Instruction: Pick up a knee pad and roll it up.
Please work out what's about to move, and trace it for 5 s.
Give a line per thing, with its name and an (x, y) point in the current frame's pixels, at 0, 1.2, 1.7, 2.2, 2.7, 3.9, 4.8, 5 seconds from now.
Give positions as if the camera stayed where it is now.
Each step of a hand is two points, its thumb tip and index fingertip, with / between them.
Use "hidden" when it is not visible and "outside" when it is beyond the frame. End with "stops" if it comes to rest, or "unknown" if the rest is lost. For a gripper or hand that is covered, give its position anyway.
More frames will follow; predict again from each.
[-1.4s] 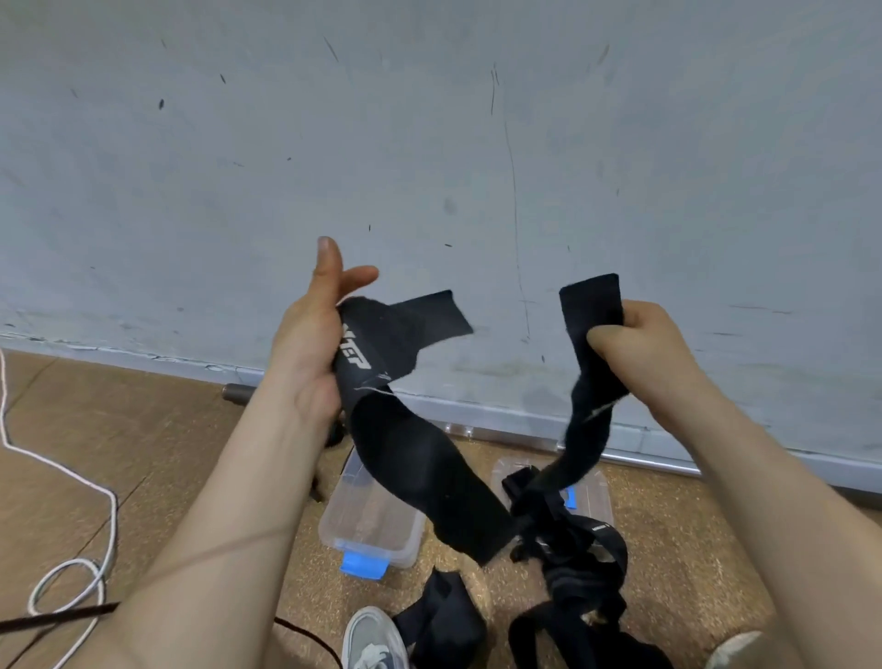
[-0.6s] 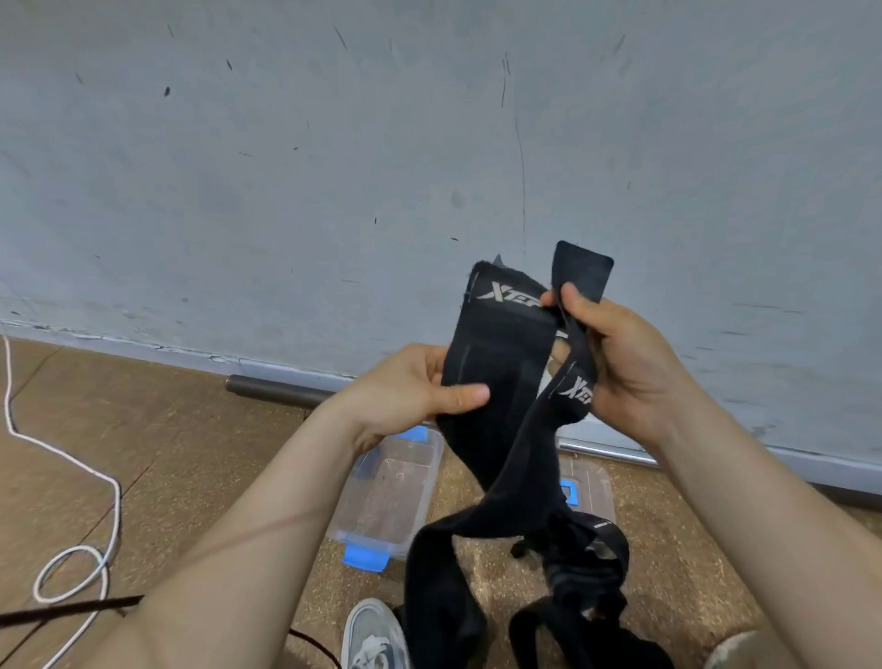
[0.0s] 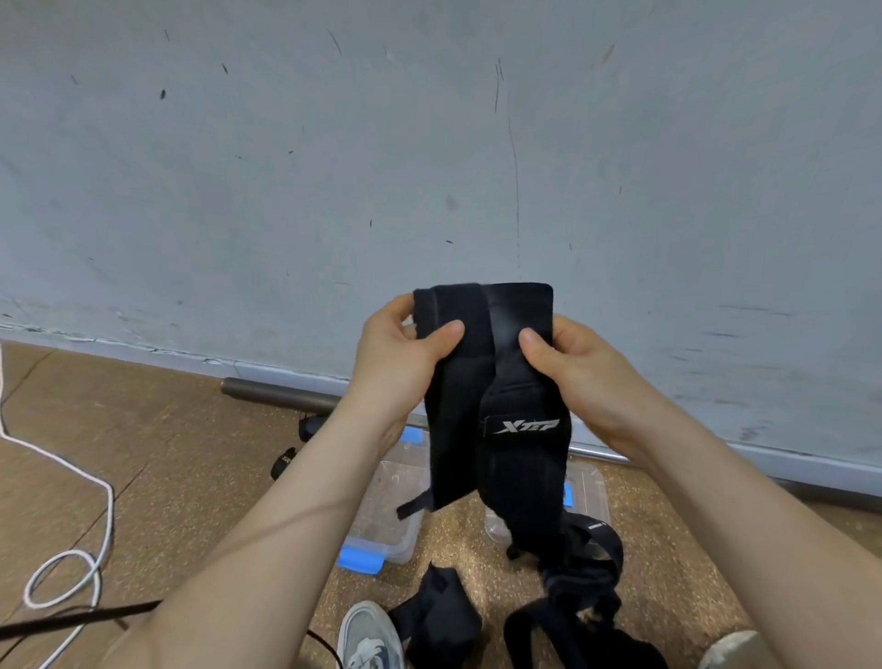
black XTEP knee pad wraps: (496, 393) (505, 410) (513, 414) (513, 416) (500, 428) (472, 448) (528, 440) (537, 471)
left hand: (456, 326)/(444, 304) (477, 352)/(510, 270) (486, 350)/(500, 275) (533, 352)/(532, 353) (504, 337)/(500, 338) (489, 351)/(458, 302) (525, 323)/(531, 337) (530, 328)/(534, 347)
right hand: (518, 335)/(496, 337) (537, 316)/(519, 303) (536, 311)/(522, 311) (546, 346)/(534, 323) (550, 357)/(548, 293) (474, 396)/(486, 326) (543, 327)/(530, 351) (545, 327)/(539, 358)

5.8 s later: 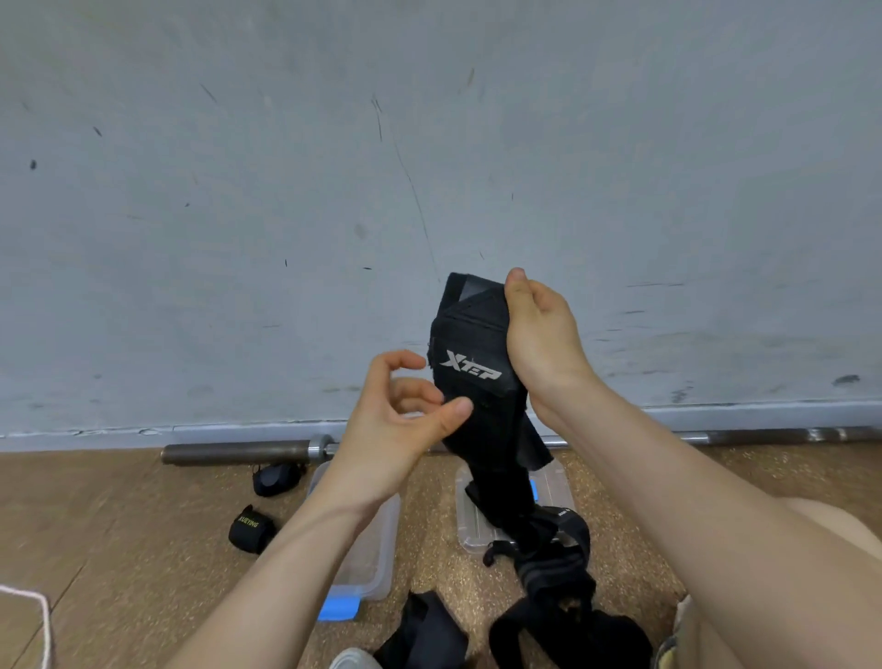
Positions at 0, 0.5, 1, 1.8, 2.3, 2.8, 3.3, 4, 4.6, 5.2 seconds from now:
black XTEP knee pad wraps: (482, 379) (486, 432) (464, 411) (475, 416) (497, 427) (424, 428) (455, 436) (449, 417) (438, 427) (449, 427)
left hand: (476, 406)/(444, 376) (489, 384)/(476, 360) (458, 367)/(455, 359) (345, 400)/(341, 358) (474, 405)/(469, 377) (421, 398)/(419, 354) (367, 422)/(379, 369) (431, 378)/(422, 358) (418, 395)/(411, 372) (413, 368)/(421, 363)
right hand: (515, 265)/(497, 318) (488, 285)/(484, 319) (464, 294)/(460, 308) (470, 344)/(453, 349) (474, 335)/(477, 345) (425, 429)/(452, 355) (474, 458)/(454, 453) (439, 379)/(465, 345) (453, 367)/(443, 365) (451, 370)/(446, 367)

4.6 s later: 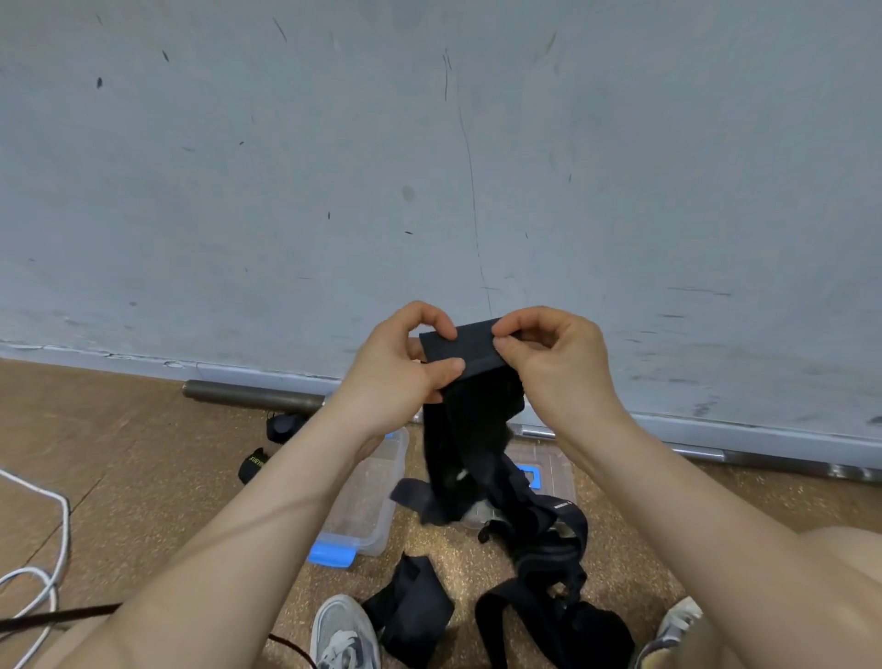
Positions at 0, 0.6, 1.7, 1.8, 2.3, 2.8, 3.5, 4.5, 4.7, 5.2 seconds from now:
black XTEP knee pad wraps: (470, 393) (481, 395) (503, 359) (501, 356) (504, 341) (514, 348) (511, 343) (507, 333) (486, 339) (500, 347)
left hand: (454, 359)/(451, 335) (453, 332)/(463, 327) (477, 352)/(487, 343) (479, 346)/(487, 332) (472, 352)/(473, 344) (485, 352)/(481, 333) (476, 355)/(478, 343) (468, 352)/(469, 354) (458, 369)/(448, 357) (474, 358)/(473, 336)
right hand: (493, 337)/(485, 332) (492, 338)/(487, 335) (498, 379)/(490, 316) (490, 396)/(490, 313) (501, 354)/(508, 300) (504, 358)/(519, 293) (505, 355)/(526, 282) (493, 345)/(519, 269) (484, 357)/(494, 277) (500, 339)/(518, 298)

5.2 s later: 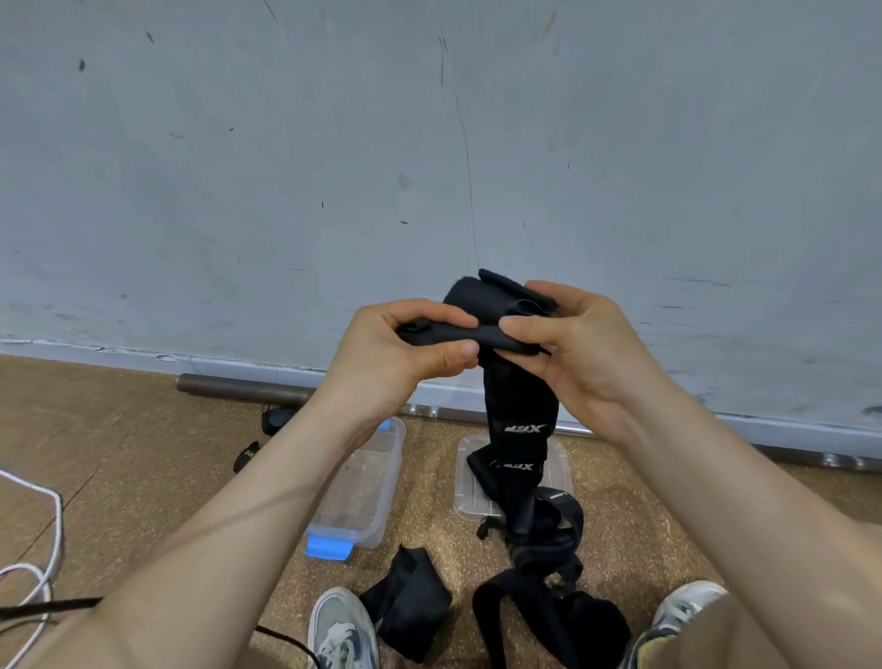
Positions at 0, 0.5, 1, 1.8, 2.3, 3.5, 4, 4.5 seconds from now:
left hand: (472, 348)/(471, 326) (474, 333)/(457, 338) (504, 351)/(487, 331) (491, 349)/(483, 315) (489, 334)/(463, 334) (499, 329)/(459, 335) (494, 324)/(452, 331) (498, 350)/(482, 309)
right hand: (498, 330)/(516, 287) (483, 343)/(515, 275) (509, 331)/(528, 278) (505, 329)/(526, 275) (486, 352)/(511, 273) (515, 343)/(500, 295) (513, 336)/(496, 305) (523, 309)/(505, 308)

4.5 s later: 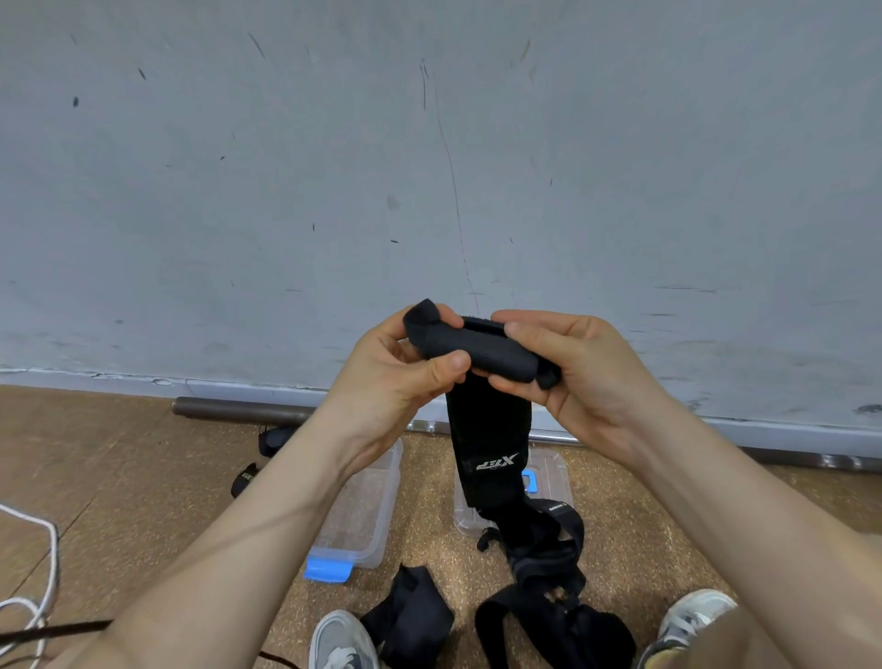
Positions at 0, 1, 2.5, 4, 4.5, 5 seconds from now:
black XTEP knee pad wraps: (485, 366) (489, 379) (460, 333) (468, 363) (467, 371) (459, 362)
left hand: (480, 368)/(465, 328) (479, 334)/(464, 345) (405, 247)/(412, 256) (455, 341)/(449, 280) (458, 346)/(464, 299) (445, 327)/(426, 286)
right hand: (506, 325)/(490, 324) (493, 326)/(481, 338) (457, 275)/(449, 245) (475, 330)/(463, 313) (471, 337)/(463, 312) (472, 305)/(460, 300)

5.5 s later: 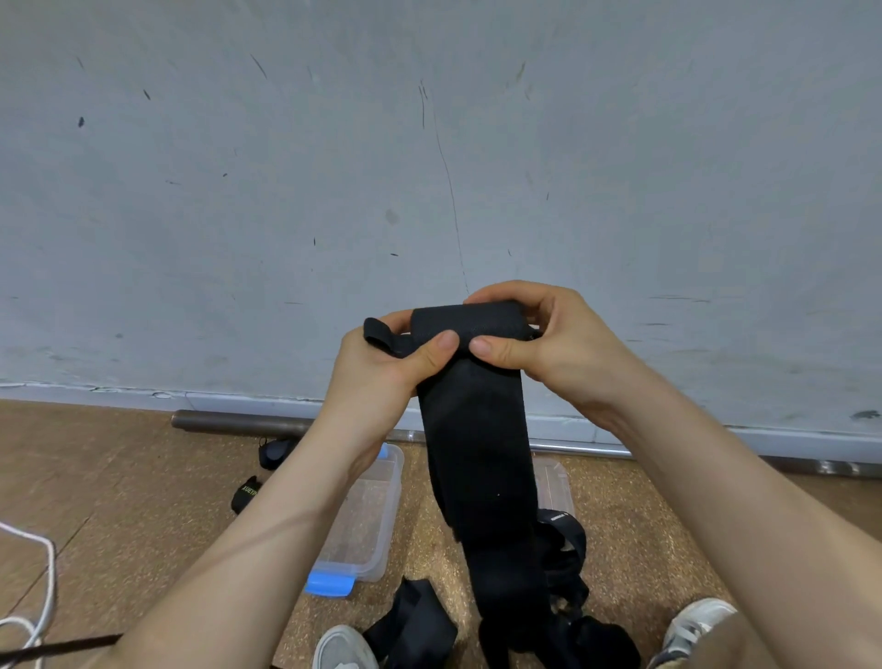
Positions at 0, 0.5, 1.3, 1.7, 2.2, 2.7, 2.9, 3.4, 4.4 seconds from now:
black XTEP knee pad wraps: (471, 375) (466, 358) (470, 379) (468, 381) (466, 403) (472, 378) (469, 396) (498, 323) (540, 349)
left hand: (455, 334)/(448, 318) (430, 319)/(429, 307) (454, 358)/(447, 307) (469, 337)/(465, 320) (476, 390)/(467, 327) (472, 380)/(463, 329) (474, 394)/(472, 327) (479, 373)/(448, 326) (524, 392)/(527, 405)
right hand: (470, 343)/(465, 309) (499, 290)/(479, 311) (475, 320)/(480, 336) (474, 365)/(467, 325) (483, 374)/(468, 351) (478, 380)/(468, 339) (475, 378)/(465, 368) (524, 293)/(505, 274) (564, 304)/(567, 257)

